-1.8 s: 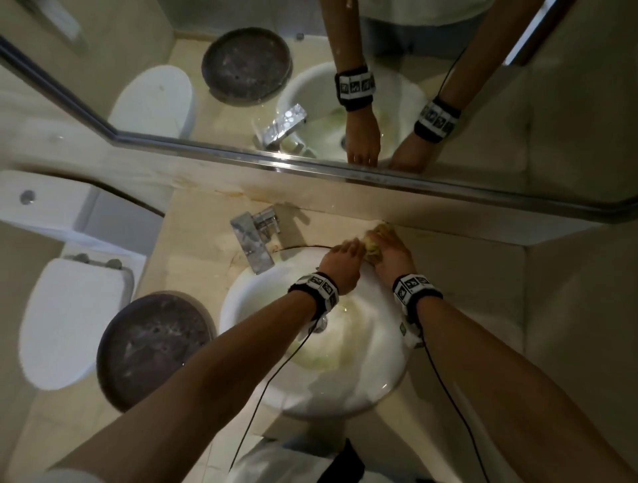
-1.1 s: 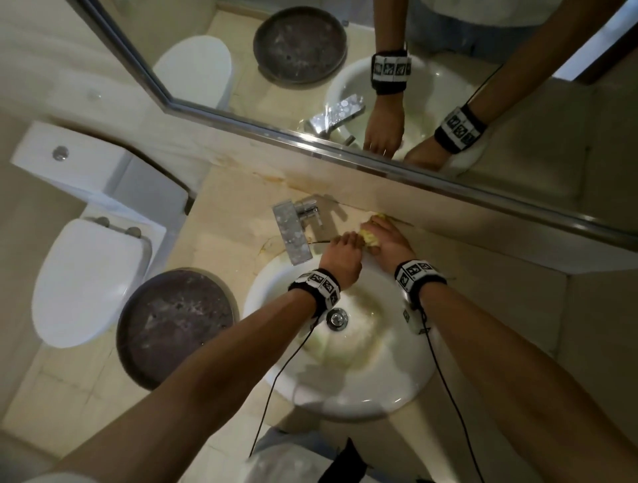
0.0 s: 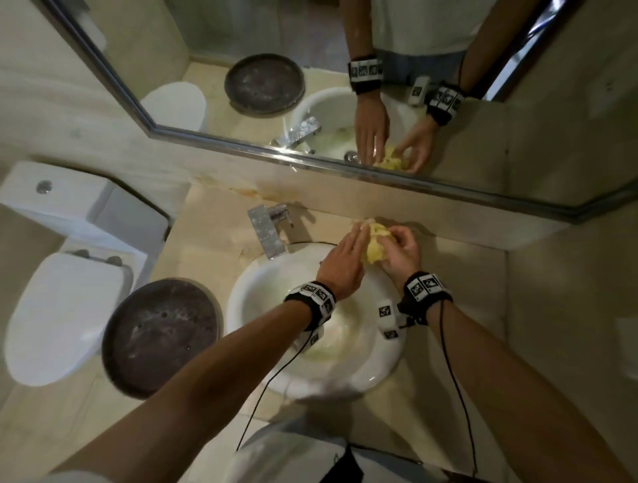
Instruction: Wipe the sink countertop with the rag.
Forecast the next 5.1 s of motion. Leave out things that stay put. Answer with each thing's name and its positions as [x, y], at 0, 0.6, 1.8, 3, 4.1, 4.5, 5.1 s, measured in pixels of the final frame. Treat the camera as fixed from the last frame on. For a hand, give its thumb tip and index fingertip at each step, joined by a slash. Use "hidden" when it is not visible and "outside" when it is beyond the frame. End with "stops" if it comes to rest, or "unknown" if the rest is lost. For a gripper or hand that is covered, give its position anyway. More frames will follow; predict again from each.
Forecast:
yellow rag: [377, 242] [413, 276] [335, 229] [318, 226] [257, 290] [220, 281] [210, 267]
left hand: [360, 268]/[365, 226] [383, 303]/[399, 270] [325, 261]/[328, 237] [313, 268]/[306, 235] [264, 309]/[250, 279] [211, 299]/[216, 261] [204, 282]/[206, 280]
right hand: [378, 238]/[385, 232] [403, 287]/[414, 268] [341, 243]/[334, 220] [318, 232]/[323, 217] [262, 297]/[264, 276] [213, 303]/[219, 267] [217, 291]/[214, 270]

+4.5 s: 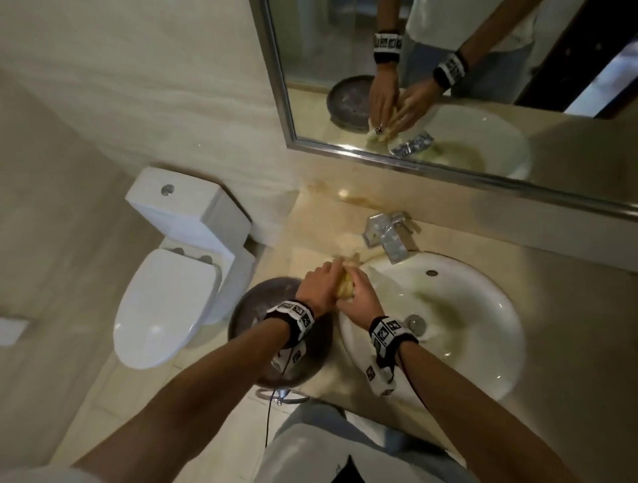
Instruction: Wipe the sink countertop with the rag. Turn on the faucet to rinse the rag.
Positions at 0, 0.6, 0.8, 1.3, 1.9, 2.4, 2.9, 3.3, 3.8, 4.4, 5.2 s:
yellow rag: [345, 282] [327, 268] [330, 260] [337, 231] [338, 219] [342, 259] [448, 278] [482, 259] [427, 237] [479, 243] [450, 239]
left hand: [337, 298]/[342, 263] [323, 282]/[325, 280] [325, 273]/[328, 269] [331, 246]/[338, 237] [328, 235]/[328, 220] [346, 273]/[336, 256] [403, 289]/[405, 269] [376, 285]/[389, 261] [350, 289]/[384, 266] [352, 285]/[385, 265] [354, 284]/[385, 266]
right hand: [338, 302]/[343, 269] [334, 291]/[329, 272] [335, 284]/[329, 261] [342, 254]/[335, 237] [339, 242]/[334, 221] [339, 277]/[346, 257] [438, 291]/[454, 277] [477, 268]/[490, 255] [421, 248]/[429, 227] [476, 256]/[483, 236] [442, 247]/[441, 244]

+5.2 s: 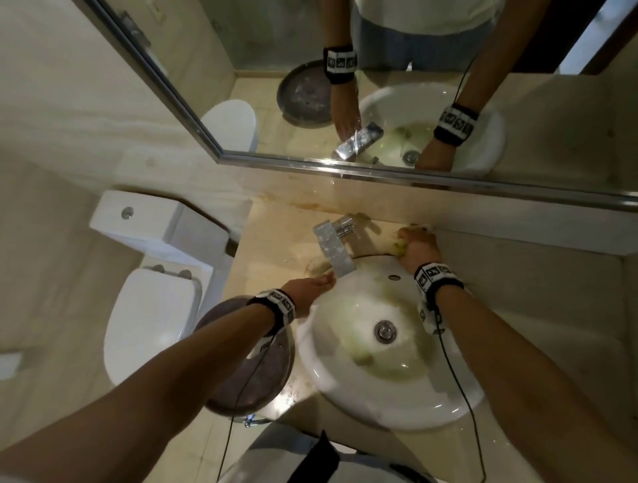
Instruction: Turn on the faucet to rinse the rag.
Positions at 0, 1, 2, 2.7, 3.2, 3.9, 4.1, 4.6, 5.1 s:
yellow rag: [409, 240] [400, 333] [393, 342] [390, 321] [393, 325] [402, 327] [410, 323] [396, 335] [376, 322]
left hand: [304, 302]/[337, 278] [395, 355]/[390, 329] [376, 347]/[370, 340] [373, 336]/[370, 332] [375, 339]/[374, 333] [387, 361]/[375, 343] [390, 366]/[379, 340] [384, 354]/[380, 327] [374, 336]/[363, 313]
right hand: [400, 250]/[400, 246] [407, 324]/[385, 316] [391, 319]/[389, 324] [376, 314]/[379, 316] [379, 314]/[384, 320] [391, 312]/[400, 319] [396, 313]/[405, 320] [385, 315]/[384, 325] [361, 318]/[365, 317]

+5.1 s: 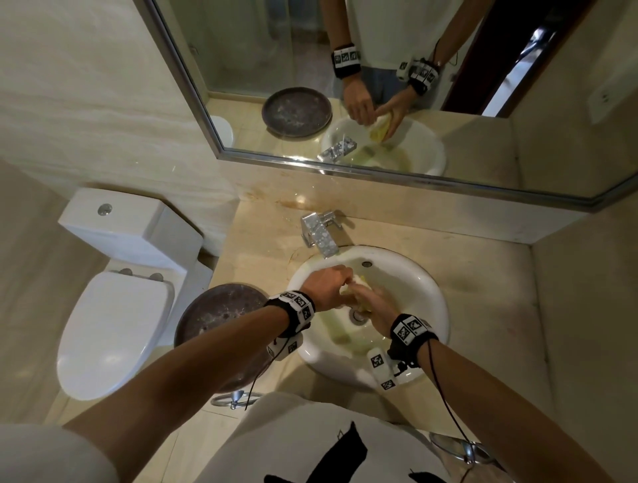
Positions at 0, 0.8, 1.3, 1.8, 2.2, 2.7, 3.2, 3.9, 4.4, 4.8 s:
yellow rag: [358, 289] [428, 236] [376, 226] [340, 221] [390, 225] [419, 248] [359, 233] [332, 231] [365, 223] [336, 222]
left hand: [357, 299]/[347, 282] [310, 278]/[319, 265] [303, 282]/[318, 268] [300, 285]/[317, 268] stops
right hand: [346, 284]/[348, 288] [420, 240]/[432, 234] [368, 228]/[374, 231] [335, 232]/[339, 226] [389, 228]/[395, 218] [419, 256]/[426, 243] [362, 239]/[360, 225] [327, 236]/[330, 231] [365, 229]/[377, 220] [338, 231]/[334, 220]

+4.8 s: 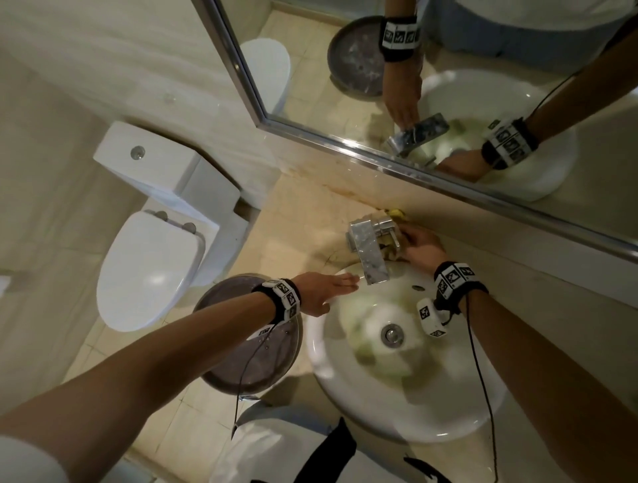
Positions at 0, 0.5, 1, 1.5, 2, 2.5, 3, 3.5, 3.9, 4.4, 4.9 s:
yellow rag: [393, 231] [388, 222] [379, 208] [376, 207] [366, 209] [317, 242] [316, 261] [277, 231] [289, 250] [337, 261] [316, 260]
left hand: [327, 302]/[358, 283] [327, 224]/[344, 210] [348, 215]/[378, 207] [372, 220]/[385, 208] [363, 217]/[374, 211] [288, 241]/[315, 241] [288, 280]/[315, 271] [267, 253]/[277, 225] [283, 279]/[285, 246] [333, 273]/[341, 254] [300, 273]/[317, 248]
right hand: [393, 244]/[391, 228] [408, 246]/[408, 244] [417, 214]/[397, 218] [425, 228]/[419, 230] [418, 246]/[411, 241] [410, 263]/[406, 266] [411, 271]/[412, 264] [406, 285]/[407, 274] [401, 286]/[401, 275] [409, 294]/[407, 283] [409, 300]/[406, 287]

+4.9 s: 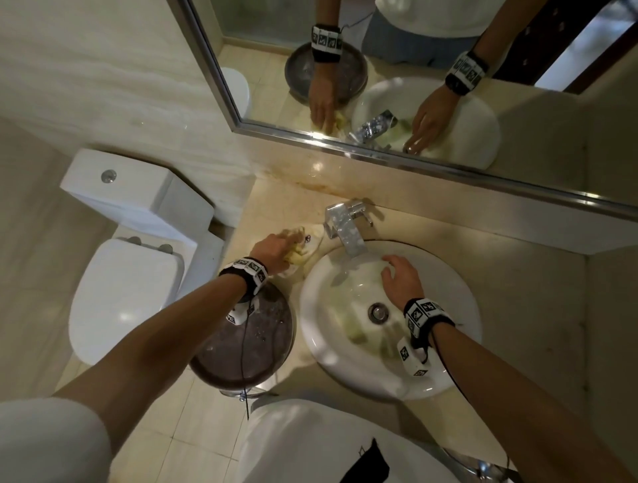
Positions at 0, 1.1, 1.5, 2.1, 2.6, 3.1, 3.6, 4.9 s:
yellow rag: [300, 248] [317, 307] [340, 344] [410, 333] [423, 310] [434, 308] [384, 298] [369, 285]
left hand: [287, 262]/[300, 237] [321, 325]/[308, 301] [343, 363]/[334, 340] [404, 349]/[404, 314] [412, 319]/[395, 320] [424, 325]/[430, 301] [370, 243]/[371, 238] [386, 232]/[390, 221]
right hand: [388, 269]/[383, 259] [400, 312]/[395, 300] [402, 326]/[395, 313] [413, 333]/[409, 324] [433, 310]/[428, 305] [447, 299]/[421, 299] [387, 295]/[390, 286] [373, 284]/[375, 273]

